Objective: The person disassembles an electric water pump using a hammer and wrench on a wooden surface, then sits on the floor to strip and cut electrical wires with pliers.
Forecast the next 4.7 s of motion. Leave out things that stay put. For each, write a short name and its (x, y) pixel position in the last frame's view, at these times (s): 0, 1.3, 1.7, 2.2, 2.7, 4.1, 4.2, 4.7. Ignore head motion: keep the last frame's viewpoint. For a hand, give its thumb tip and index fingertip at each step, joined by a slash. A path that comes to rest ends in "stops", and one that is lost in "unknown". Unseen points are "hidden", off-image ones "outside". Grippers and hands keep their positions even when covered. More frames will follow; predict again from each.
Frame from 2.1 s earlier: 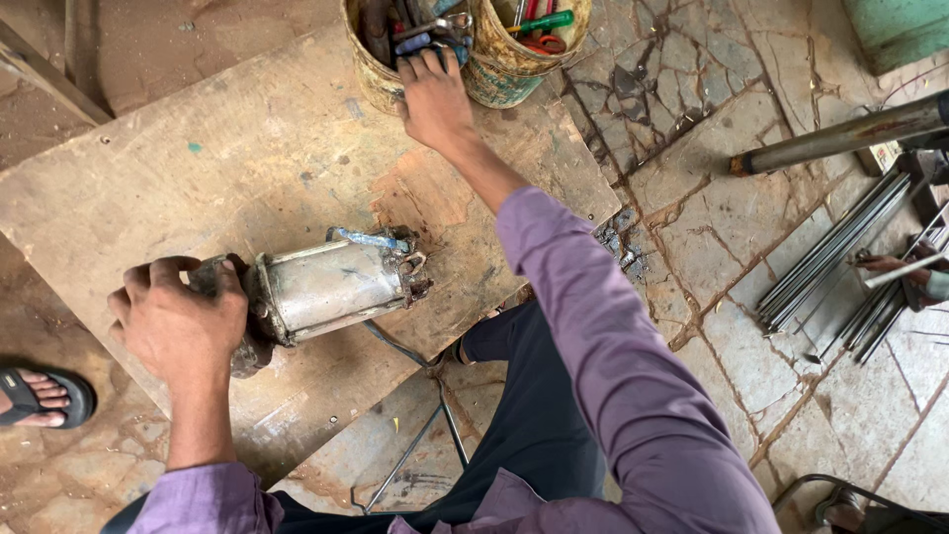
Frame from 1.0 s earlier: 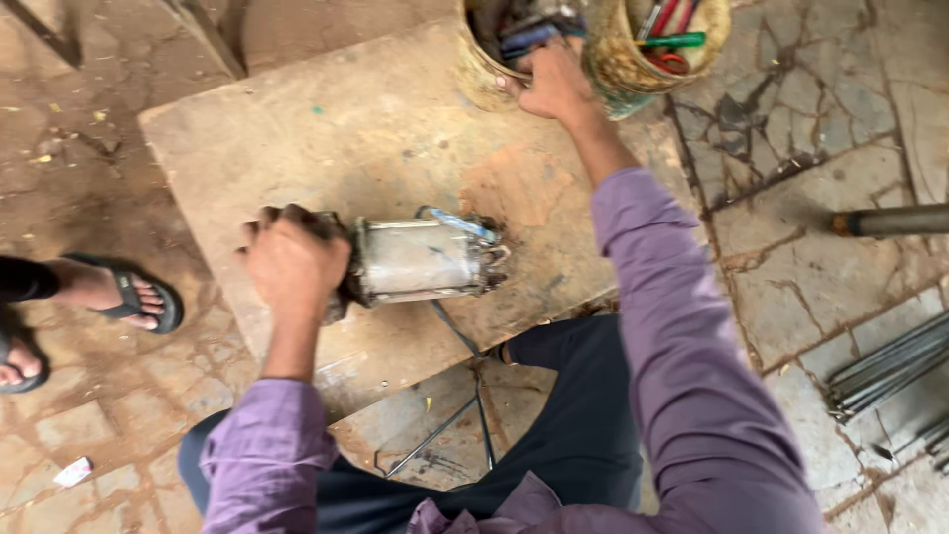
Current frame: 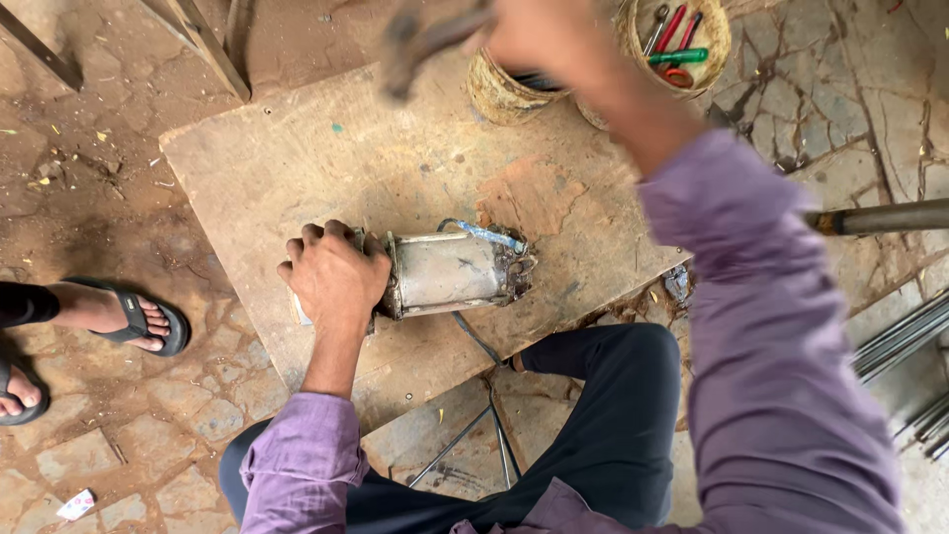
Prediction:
wooden-handled hammer: (430, 40) (366, 152) stops
bunch of files and blue-handled tools: hidden (557, 32) (561, 13) (566, 64) (618, 175) (605, 194) stops
silver open-ended wrench: hidden hidden hidden hidden hidden (564, 23) (582, 15) (650, 129)
right hand: (457, 71)/(475, 52) (555, 62)/(556, 46) (614, 37)/(612, 23) (613, 120)/(613, 92) (618, 212)/(628, 196) outside/(597, 3) outside/(628, 0) (698, 129)/(692, 133)

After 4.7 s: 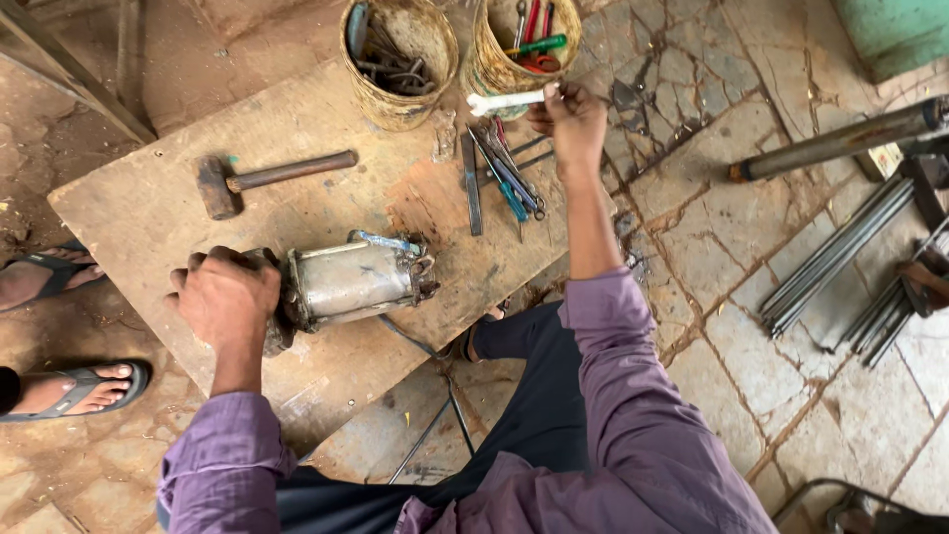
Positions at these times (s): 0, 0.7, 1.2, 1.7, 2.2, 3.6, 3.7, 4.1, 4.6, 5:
worn yellowish bucket of metal tools: (397, 59) (394, 57) (394, 90) (385, 105) (381, 108) (380, 76) stops
silver open-ended wrench: (509, 99) (493, 134) stops
bunch of spanners and metal tools: (383, 62) (383, 62) (383, 62) (383, 62) (383, 62) (405, 66) (404, 67) (389, 60) (485, 77) (530, 126)
left hand: (260, 270)/(231, 269) (253, 276)/(223, 287) (244, 277)/(225, 276) (237, 267)/(223, 269) (244, 268)/(225, 268) (247, 258)/(232, 265) (250, 258)/(233, 272) (260, 270)/(239, 275) (252, 256)/(230, 267) (235, 262)/(226, 267)
right hand: (548, 90)/(545, 95) (429, 79)/(447, 90) (427, 134)/(433, 115) (420, 142)/(427, 122) (424, 148)/(432, 117) (350, 116)/(358, 90) (349, 114)/(355, 88) (388, 78)/(392, 53) (490, 100)/(504, 81) (529, 155)/(540, 144)

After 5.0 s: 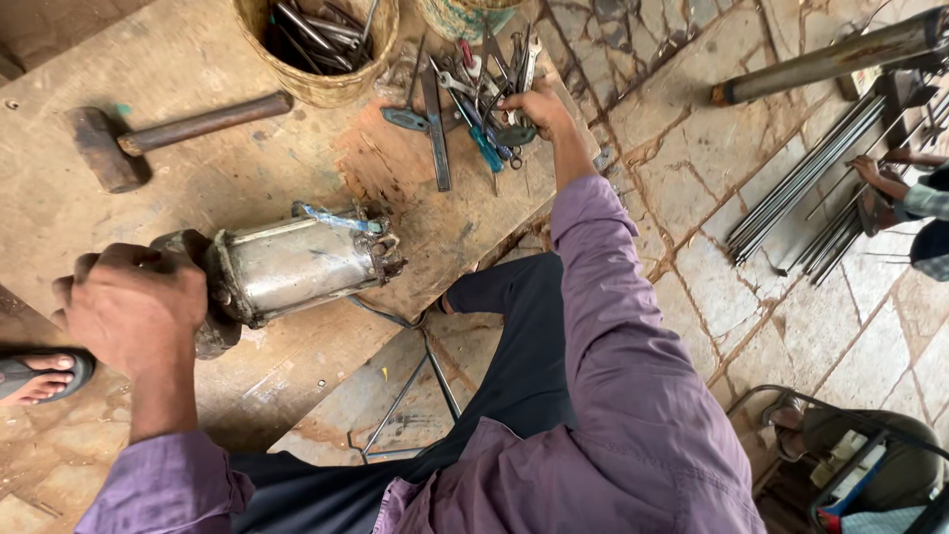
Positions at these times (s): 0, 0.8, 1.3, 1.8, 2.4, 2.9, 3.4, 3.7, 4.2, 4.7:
worn yellowish bucket of metal tools: (316, 37) (316, 37) (332, 60) (332, 87) (327, 52) (322, 37) stops
bunch of spanners and metal tools: (507, 82) (467, 85) stops
short steel spanner: hidden hidden hidden hidden hidden hidden hidden (315, 11) (457, 192) (490, 95)
left hand: (165, 267)/(155, 273) (155, 278)/(150, 277) (163, 273)/(143, 292) (167, 268)/(139, 270) (171, 266)/(138, 272) (171, 264)/(145, 267) (179, 264)/(158, 268) (188, 265)/(155, 269) (181, 259)/(140, 264) (160, 262)/(137, 266)
right hand: (503, 104)/(514, 89) (530, 94)/(509, 83) (362, 129)/(357, 111) (372, 165)/(361, 148) (354, 129)/(350, 107) (299, 54)/(299, 54) (295, 32)/(299, 35) outside (478, 157)/(472, 161) (504, 109)/(502, 85)

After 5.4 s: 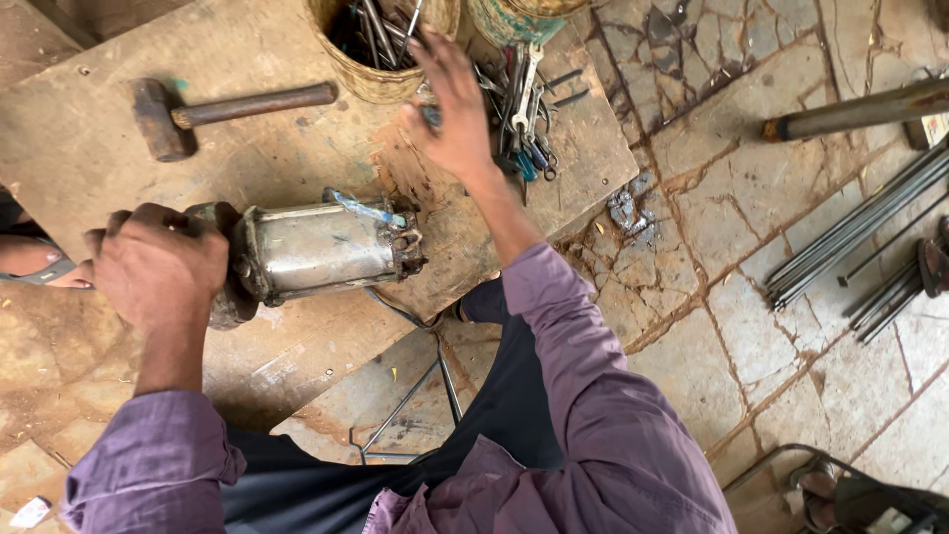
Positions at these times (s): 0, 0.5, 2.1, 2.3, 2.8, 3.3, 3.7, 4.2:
worn yellowish bucket of metal tools: (380, 37) (380, 62) (357, 81) (357, 81) hidden hidden hidden hidden
small silver wrench: hidden hidden hidden (461, 111) (410, 283) (394, 275) (398, 265) (401, 258)
left hand: (195, 227)/(169, 230) (192, 217)/(164, 216) (203, 217)/(171, 224) (200, 212)/(170, 223) (168, 203)/(126, 196) (176, 207)/(130, 197) (173, 217)/(137, 209) (175, 207)/(141, 202)
right hand: (415, 96)/(422, 53) (400, 148)/(389, 131) unknown

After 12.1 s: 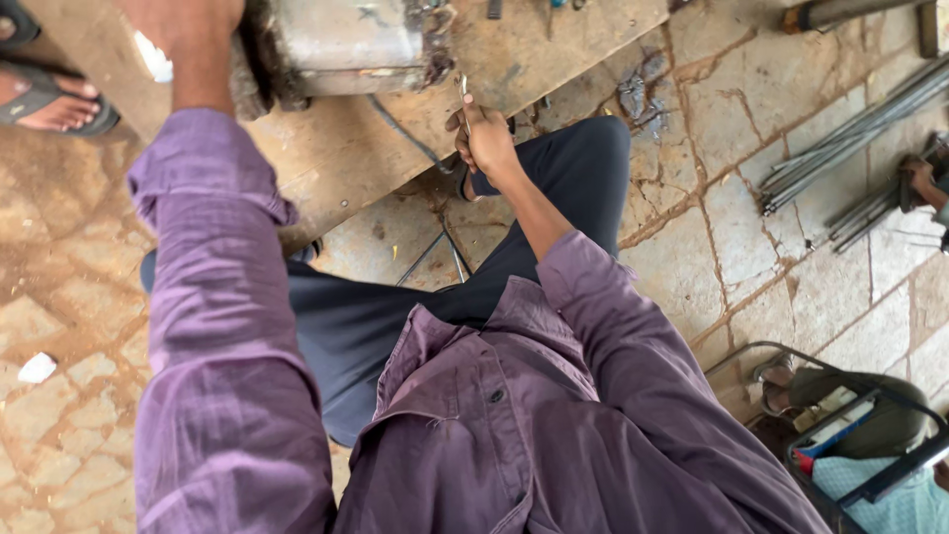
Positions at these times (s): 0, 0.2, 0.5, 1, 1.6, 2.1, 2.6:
wooden-handled hammer: hidden hidden outside outside outside outside (578, 180)
small silver wrench: (464, 98) (493, 81) (489, 34) (490, 64) stops
dark metal chisel: hidden hidden hidden outside outside outside (404, 112)
right hand: (470, 102)/(458, 134) (482, 86)/(484, 89) (488, 28)/(505, 18) outside outside outside (532, 195)/(542, 185)

